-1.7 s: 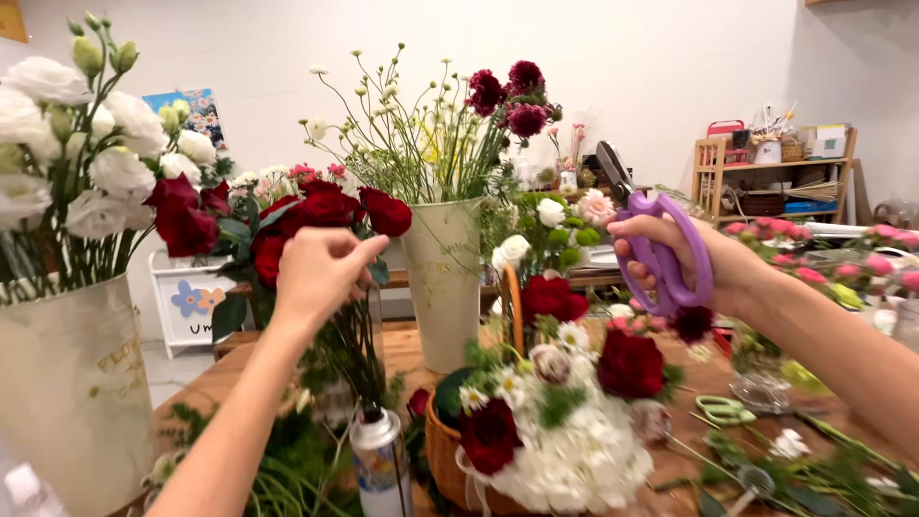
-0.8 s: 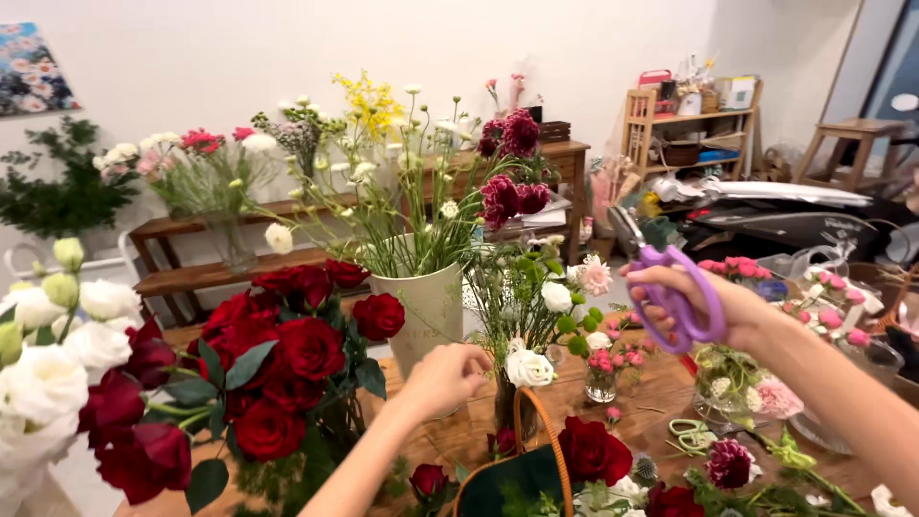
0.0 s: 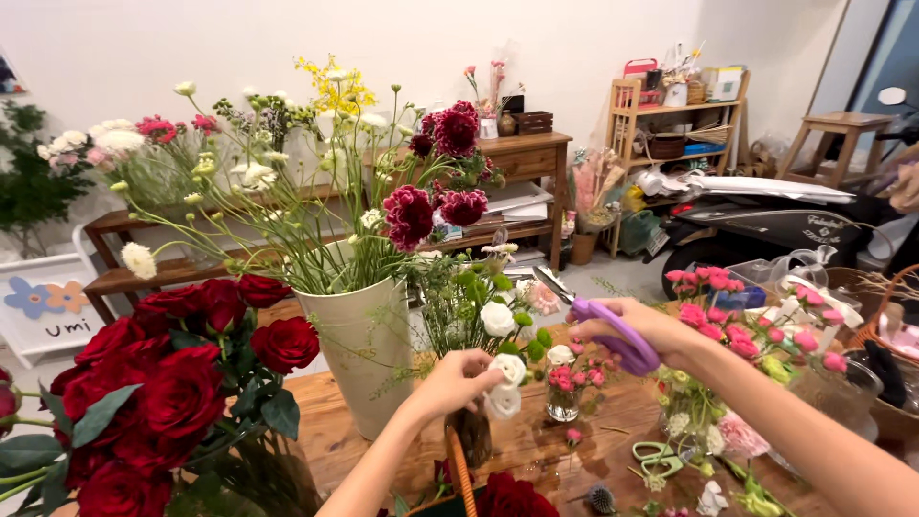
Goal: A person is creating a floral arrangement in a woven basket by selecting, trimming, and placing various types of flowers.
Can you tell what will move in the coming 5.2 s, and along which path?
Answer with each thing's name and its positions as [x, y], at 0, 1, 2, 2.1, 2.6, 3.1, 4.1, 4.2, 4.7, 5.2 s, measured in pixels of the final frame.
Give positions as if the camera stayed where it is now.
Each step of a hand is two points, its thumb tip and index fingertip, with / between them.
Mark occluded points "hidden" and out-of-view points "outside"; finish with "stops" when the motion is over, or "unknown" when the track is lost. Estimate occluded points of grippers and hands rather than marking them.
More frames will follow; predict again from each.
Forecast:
purple-handled scissors: [596, 319] [603, 320] [609, 318] [607, 321] [596, 372] [554, 406] [523, 408] [525, 410] [536, 407] [573, 421]
small white lisianthus flower: [507, 369] hidden [496, 420] [494, 426] [480, 338] [469, 309] [470, 310] [466, 307] [435, 281] hidden
left hand: [503, 374]/[501, 370] [499, 344]/[510, 338] [478, 405]/[511, 408] [485, 423]/[512, 419] [477, 356]/[484, 343] [469, 322]/[481, 312] [471, 323]/[481, 308] [467, 318]/[476, 311] [442, 299]/[446, 281] [353, 451]/[375, 472]
right hand: [567, 336]/[576, 334] [577, 332]/[582, 339] [587, 334]/[586, 337] [583, 335]/[583, 340] [577, 390]/[574, 380] [523, 419]/[536, 407] [491, 427]/[520, 418] [495, 431]/[526, 416] [510, 427]/[537, 419] [560, 448]/[571, 433]

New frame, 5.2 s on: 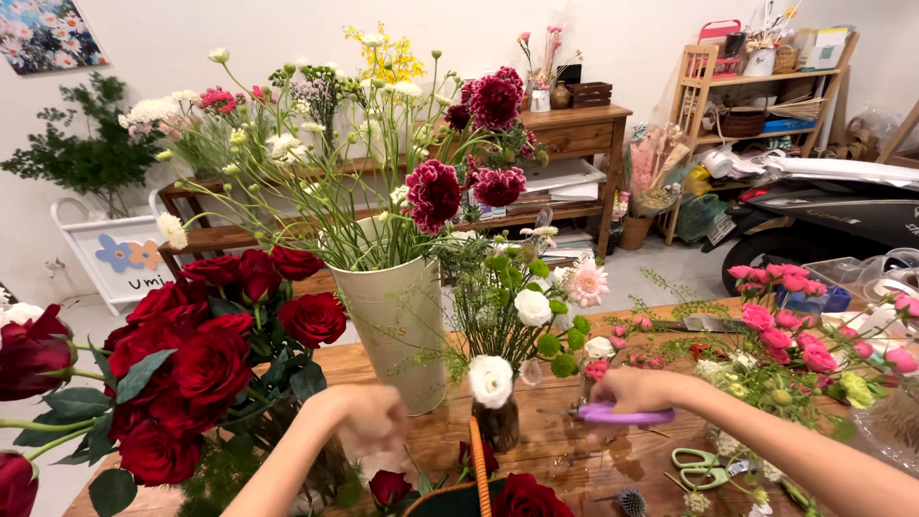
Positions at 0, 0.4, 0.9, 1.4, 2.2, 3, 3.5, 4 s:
purple-handled scissors: [606, 414] [610, 425] [620, 432] [617, 432] [600, 421] [600, 418] [617, 418] [629, 413]
left hand: [376, 421]/[397, 443] [463, 291]/[489, 288] [480, 324]/[482, 298] [482, 341]/[495, 315] [482, 339]/[486, 309] [442, 268]/[461, 271] [478, 296]/[479, 291] [504, 302]/[506, 297]
right hand: [589, 440]/[602, 426] [594, 448]/[598, 419] [620, 433]/[614, 428] [617, 435]/[610, 430] [588, 441]/[592, 420] [585, 455]/[602, 423] [620, 420]/[606, 413] [630, 418]/[615, 406]

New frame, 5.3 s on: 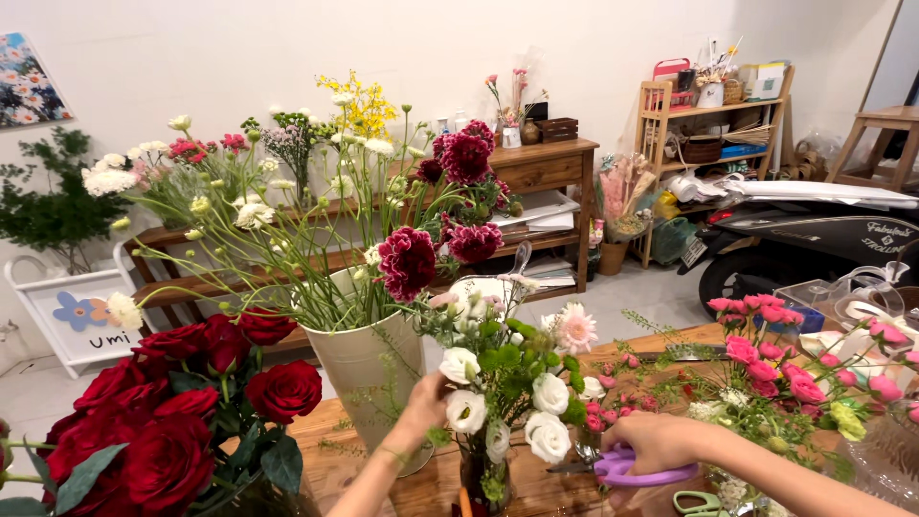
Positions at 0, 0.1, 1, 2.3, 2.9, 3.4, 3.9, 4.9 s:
purple-handled scissors: [620, 467] [619, 469] [623, 482] [635, 488] [640, 458] [665, 319] [600, 370] [649, 364]
glass vase of white, green and pink flowers: [491, 428] [491, 428] [491, 428] [485, 434] [487, 436] hidden hidden [505, 451]
left hand: [466, 398]/[469, 378] [473, 403]/[475, 386] [414, 394]/[418, 396] [469, 445]/[474, 466] [459, 455]/[450, 449] unknown
right hand: [610, 507]/[618, 470] [609, 504]/[625, 469] [616, 490]/[623, 481] [625, 501]/[626, 486] [627, 480]/[629, 465] [633, 339]/[633, 322] [567, 415]/[581, 373] [611, 359]/[617, 354]

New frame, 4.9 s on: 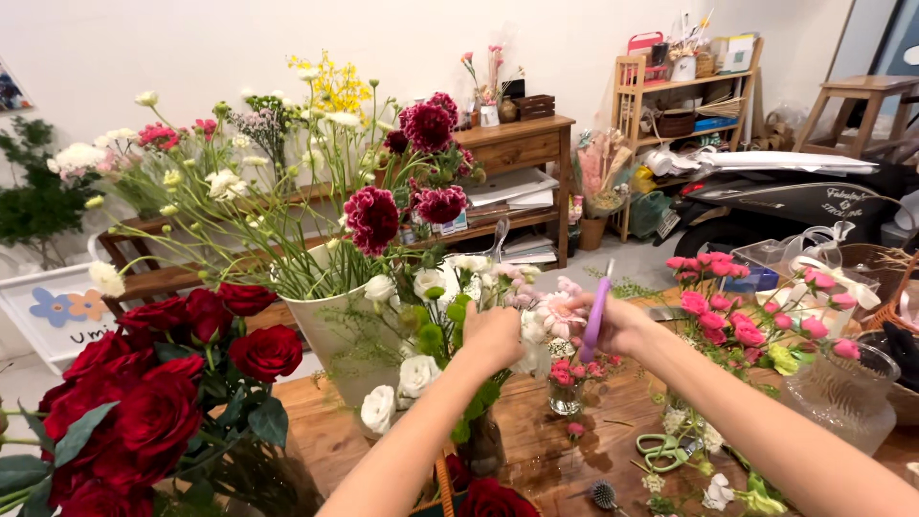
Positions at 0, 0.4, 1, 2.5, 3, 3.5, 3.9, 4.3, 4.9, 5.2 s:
purple-handled scissors: [596, 313] [610, 322] [612, 321] [734, 235] outside outside outside outside outside outside
long branching white lisianthus stem: [528, 337] [480, 371] [475, 339] [652, 213] [840, 222] outside outside outside [803, 430] [755, 502]
left hand: [518, 351]/[512, 338] [457, 357]/[470, 355] [461, 335]/[473, 317] [691, 124]/[694, 118] [755, 339]/[737, 272] outside outside outside [872, 511]/outside outside
right hand: [562, 309]/[570, 307] [577, 320]/[595, 317] [579, 332]/[593, 321] [690, 221]/[688, 210] outside outside outside outside outside outside

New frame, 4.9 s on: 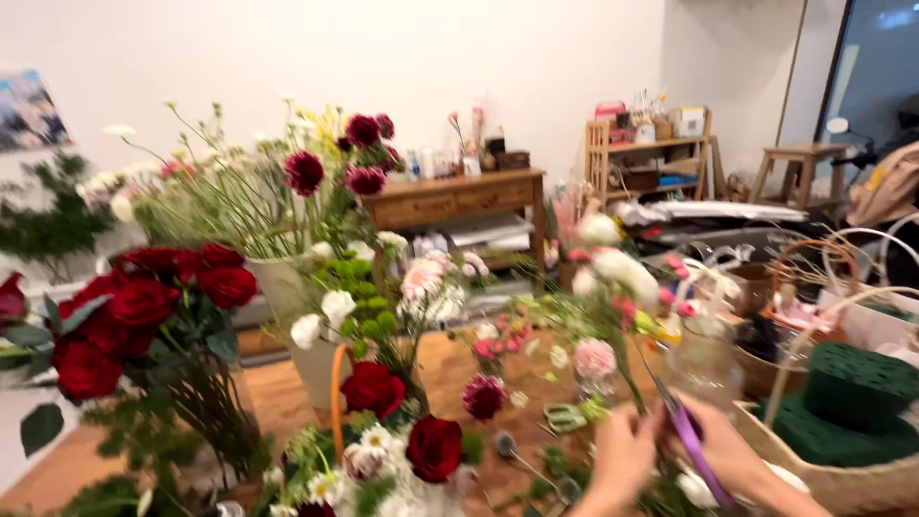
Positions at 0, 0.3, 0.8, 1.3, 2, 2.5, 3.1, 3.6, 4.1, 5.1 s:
purple-handled scissors: [684, 428] [675, 507] outside outside outside outside outside outside [709, 510] outside
long branching white lisianthus stem: [620, 352] [607, 431] [555, 482] [532, 498] [541, 511] [553, 508] [546, 470] [517, 473] [520, 477] [554, 454]
left hand: [663, 408]/[653, 434] [664, 501]/outside outside [544, 509]/outside [541, 513]/outside [551, 506]/[547, 512] [558, 484]/[554, 489] [512, 478]/[513, 481] [519, 480]/[524, 479] [576, 499]/[579, 505]
right hand: [667, 439]/[659, 421] [668, 514]/[663, 512] outside outside outside outside outside outside/[698, 497] [674, 513]/[683, 492] outside

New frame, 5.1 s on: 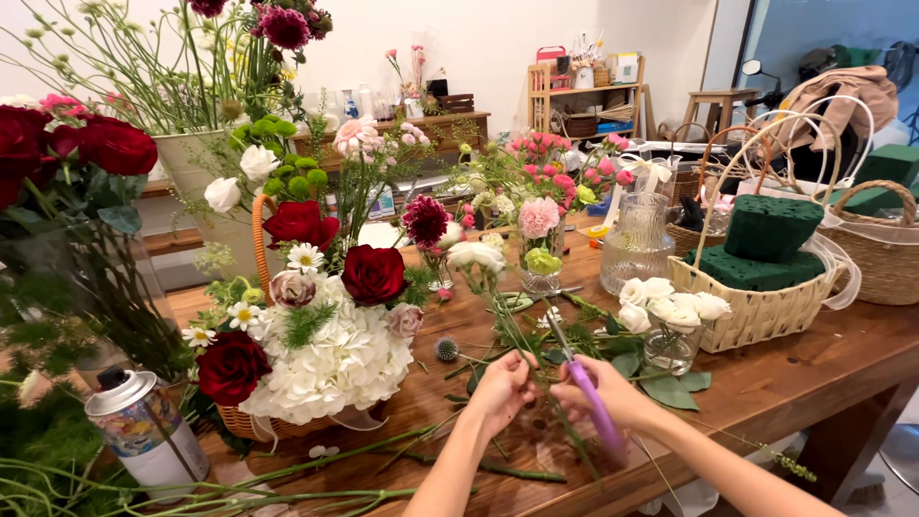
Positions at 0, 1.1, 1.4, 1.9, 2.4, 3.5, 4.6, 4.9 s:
purple-handled scissors: [584, 385] [582, 390] [586, 391] [604, 397] [608, 394] [612, 401] [577, 433] [577, 433]
long branching white lisianthus stem: [510, 327] [502, 339] [506, 344] [488, 348] [485, 360] [477, 375] stops
white lisianthus bloom on a short stem: hidden hidden hidden hidden hidden [473, 296] [507, 317] [500, 329]
left hand: [532, 364]/[535, 367] [524, 356]/[508, 350] [533, 356]/[516, 359] [520, 355]/[509, 361] [515, 368]/[508, 367] [528, 358]/[515, 367] [490, 389]/[484, 386] [467, 399]/[472, 397]
right hand: [551, 390]/[560, 386] [553, 402]/[565, 389] [559, 401]/[568, 389] [583, 414]/[596, 393] [593, 402]/[599, 381] [598, 404]/[596, 386] [515, 361]/[518, 298] [490, 348]/[490, 324]

